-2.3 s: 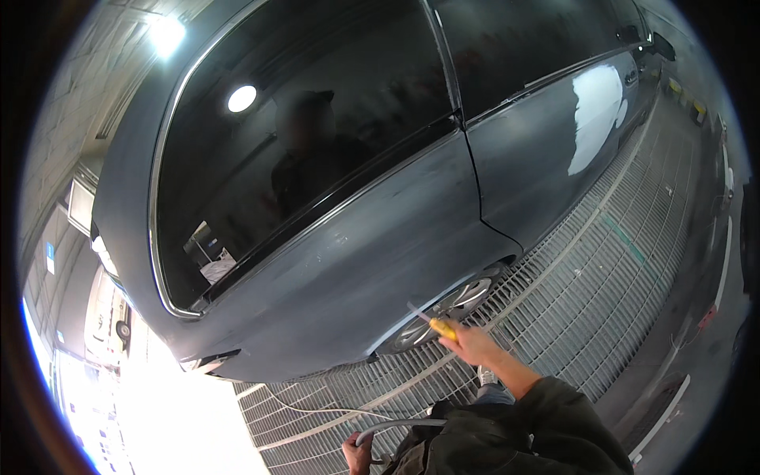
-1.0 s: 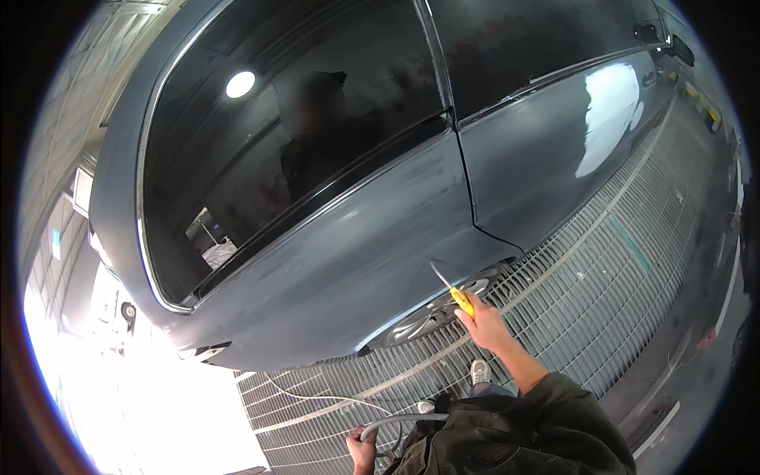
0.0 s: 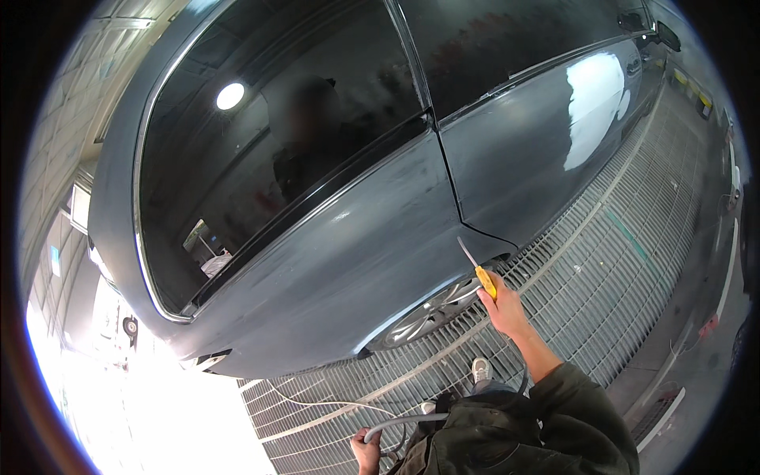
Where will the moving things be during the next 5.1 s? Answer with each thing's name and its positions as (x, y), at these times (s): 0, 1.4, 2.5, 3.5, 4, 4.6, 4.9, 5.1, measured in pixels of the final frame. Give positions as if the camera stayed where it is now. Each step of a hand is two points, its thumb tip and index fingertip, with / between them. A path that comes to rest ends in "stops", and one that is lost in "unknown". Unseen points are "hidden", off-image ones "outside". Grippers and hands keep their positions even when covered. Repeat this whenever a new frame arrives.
yellow air blow gun: (484, 279) (481, 258) (472, 241) (447, 201) (472, 167) (456, 175) (433, 186) (416, 194)
gray air hose: (418, 418) (417, 430) (414, 432) (424, 432) (427, 428) (440, 430) (435, 434) (430, 436)
left hand: (376, 429)/(375, 437) (384, 428)/(383, 437) stops
right hand: (481, 290)/(488, 271) (469, 275)/(477, 250) (462, 260)/(467, 237) (440, 217)/(449, 194) (463, 181)/(475, 170) (448, 189)/(460, 198) (425, 201)/(440, 213) (407, 211)/(423, 221)

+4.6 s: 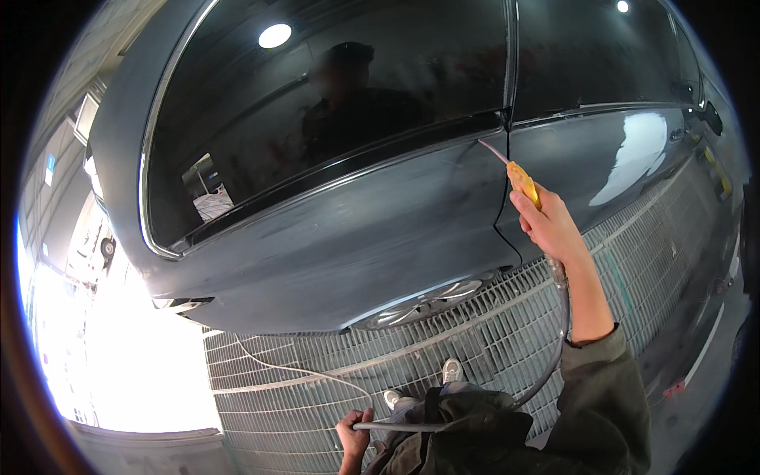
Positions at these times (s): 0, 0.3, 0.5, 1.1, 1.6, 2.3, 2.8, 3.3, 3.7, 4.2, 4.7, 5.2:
yellow air blow gun: (520, 180) (498, 184) (481, 187) (382, 214) (410, 201) (270, 249) (275, 230) (227, 268) (203, 284) (196, 277) (183, 281) (162, 277)
gray air hose: (433, 427) (429, 432) (423, 432) (374, 437) (350, 430) (326, 435) (344, 427) (294, 431) (268, 435) (262, 428) (256, 422) (243, 416)
left hand: (369, 410)/(367, 422) (366, 412)/(364, 425) (363, 410)/(362, 424) (329, 398)/(330, 409) (306, 384)/(307, 395) (299, 379)/(302, 392) (311, 377)/(313, 388) (280, 378)/(284, 388) (266, 379)/(270, 389) (262, 378)/(267, 388) stops
right hand: (512, 192)/(514, 203) (490, 197)/(495, 212) (471, 201)/(477, 215) (373, 234)/(383, 235) (395, 218)/(414, 225) (262, 269)/(281, 258) (269, 251)/(284, 243) (220, 276)/(237, 269) (196, 299)/(211, 275) (191, 294)/(205, 270) (181, 298)/(187, 269) (160, 290)/(164, 260)

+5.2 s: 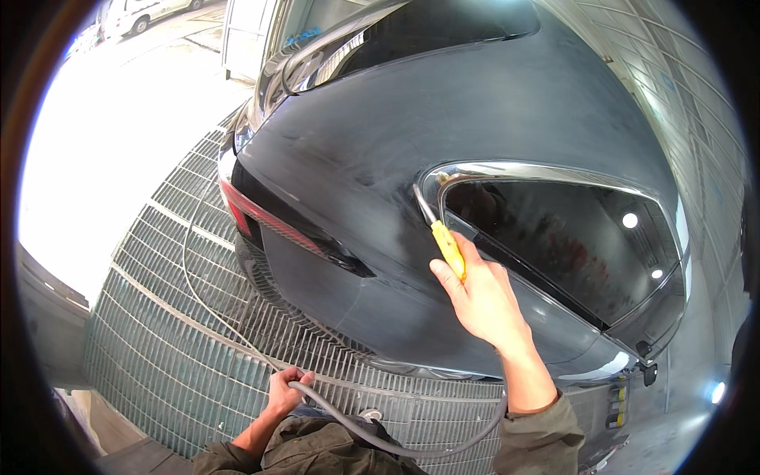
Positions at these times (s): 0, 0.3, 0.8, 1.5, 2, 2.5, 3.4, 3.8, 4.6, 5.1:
yellow air blow gun: (446, 245) (443, 240) (418, 184) (374, 158) (354, 124) (456, 248) (457, 296) (457, 293) (457, 232) (565, 232)
gray air hose: (398, 450) (394, 453) (383, 450) (368, 427) (365, 427) (376, 450) (365, 461) (366, 462) (368, 449) (396, 445)
left hand: (311, 373)/(304, 385) (311, 375)/(305, 386) (300, 375)/(296, 389) (296, 370)/(292, 384) (292, 371)/(288, 385) (300, 377)/(294, 388) (298, 377)/(290, 387) (298, 377)/(291, 387) (294, 374)/(288, 386) (308, 373)/(300, 386)
right hand: (439, 260)/(460, 229) (436, 251)/(455, 222) (408, 197)/(425, 181) (362, 176)/(393, 151) (337, 140)/(365, 140) (442, 263)/(455, 238) (447, 307)/(461, 286) (447, 303)/(459, 283) (447, 247)/(464, 224) (550, 236)/(557, 225)

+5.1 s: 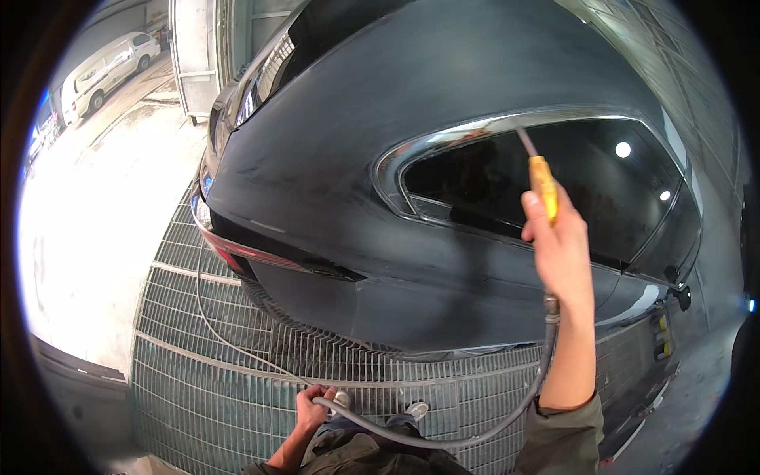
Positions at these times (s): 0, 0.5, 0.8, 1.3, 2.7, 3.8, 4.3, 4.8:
yellow air blow gun: (543, 184) (396, 219) (391, 248) (474, 284) (576, 299) (615, 300) (623, 303) (625, 302)
gray air hose: (422, 443) (400, 454) (392, 459) (409, 463) (465, 446) (537, 420) (549, 414) (554, 411)
left hand: (333, 387)/(329, 401) (325, 387)/(323, 400) (321, 387)/(319, 399) (336, 386)/(330, 397) (380, 388)/(369, 397) (442, 387)/(434, 396) (458, 386)/(450, 395) (463, 389)/(454, 399)
right hand: (525, 193)/(534, 179) (395, 235)/(414, 200) (383, 269)/(404, 236) (465, 297)/(483, 274) (571, 303)/(575, 299) (614, 302)/(613, 301) (622, 305)/(620, 303) (624, 304)/(622, 302)

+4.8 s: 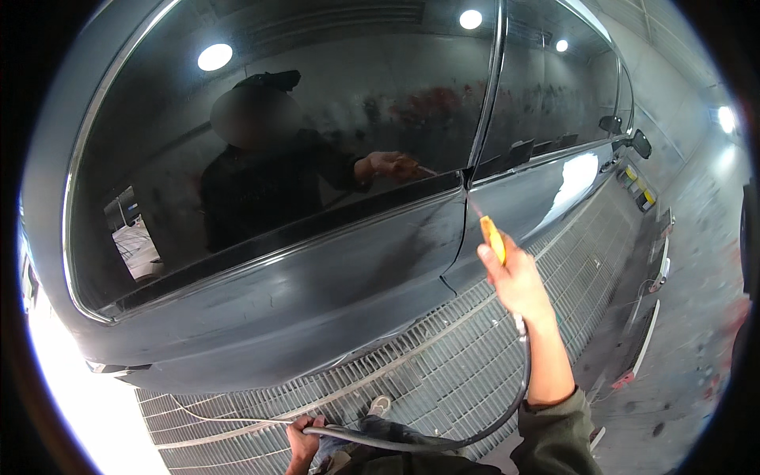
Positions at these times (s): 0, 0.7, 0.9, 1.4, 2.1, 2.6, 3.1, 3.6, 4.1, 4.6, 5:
yellow air blow gun: (492, 236) (493, 232) (491, 223) (481, 269) (180, 379) (225, 399) (236, 412) (246, 407) (248, 414) (261, 414) (263, 415)
gray air hose: (410, 446) (400, 448) (398, 444) (382, 469) outside outside outside outside outside (252, 463) outside
left hand: (320, 417)/(316, 430) (314, 419)/(311, 433) (313, 420)/(310, 433) (307, 431)/(303, 438) (245, 450)/(250, 459) (227, 449)/(230, 459) (222, 444)/(227, 453) (221, 446)/(225, 455) (226, 449)/(229, 450) (231, 452)/(233, 451) outside
right hand: (482, 246)/(491, 233) (483, 240)/(487, 232) (482, 232)/(486, 225) (467, 285)/(472, 258) (178, 398)/(186, 362) (212, 414)/(229, 383) (232, 425)/(242, 394) (241, 424)/(251, 395) (250, 423)/(249, 396) (260, 422)/(257, 398) (263, 423)/(267, 399)

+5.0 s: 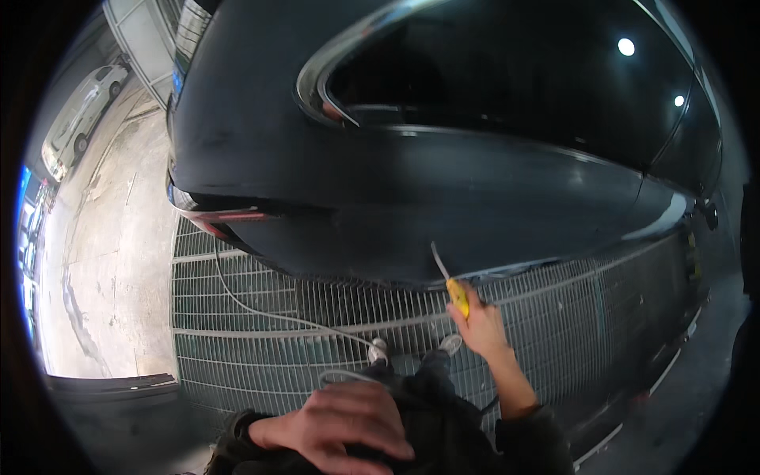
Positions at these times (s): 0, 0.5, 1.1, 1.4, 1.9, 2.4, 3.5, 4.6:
yellow air blow gun: (457, 296) (471, 296) (456, 305) (487, 291) (474, 296) (544, 266) (594, 259) (586, 274)
gray air hose: (356, 376) (393, 386) (391, 384) (391, 384) (406, 392) (366, 383) (453, 396) (483, 369)
left hand: (394, 466)/(409, 438) outside outside outside (384, 364)/(387, 361) (310, 368)/(324, 366) (345, 361)/(340, 361) (383, 353)/(382, 353)
right hand: (456, 304)/(471, 279) (458, 308)/(474, 286) (450, 315)/(466, 296) (473, 300)/(489, 283) (467, 306)/(485, 281) (539, 272)/(555, 256) (589, 262)/(591, 255) (581, 281)/(586, 264)

